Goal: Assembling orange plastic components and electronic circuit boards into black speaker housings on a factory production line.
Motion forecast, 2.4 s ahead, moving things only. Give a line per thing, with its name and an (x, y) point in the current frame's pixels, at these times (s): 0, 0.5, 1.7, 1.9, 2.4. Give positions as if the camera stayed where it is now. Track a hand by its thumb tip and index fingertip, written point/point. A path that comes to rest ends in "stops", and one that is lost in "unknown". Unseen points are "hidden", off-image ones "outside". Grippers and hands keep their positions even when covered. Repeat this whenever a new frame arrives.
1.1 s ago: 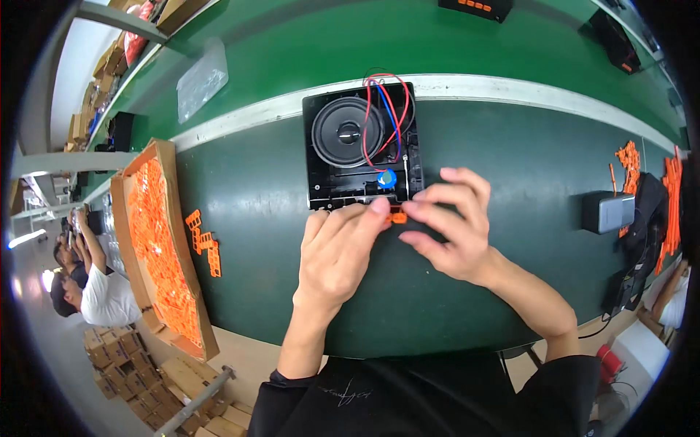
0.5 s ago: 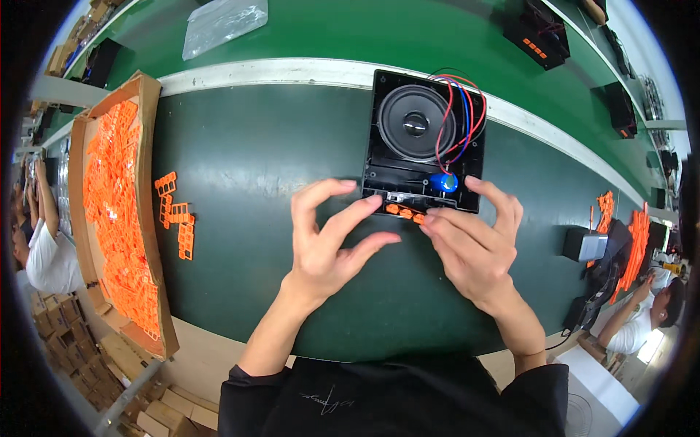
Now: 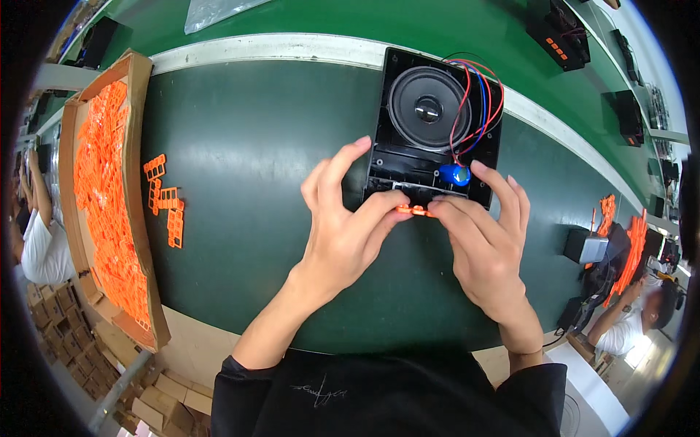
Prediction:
orange plastic button strip: (417, 211) (411, 200) (421, 195) (423, 194) (410, 202)
left hand: (397, 214)/(400, 197) (394, 203)/(393, 175) (392, 185)/(380, 134) (393, 182)/(378, 130) (357, 184)/(362, 135)
right hand: (447, 222)/(439, 207) (437, 218)/(429, 195) (440, 192)/(430, 176) (434, 192)/(429, 180) (408, 215)/(417, 184)

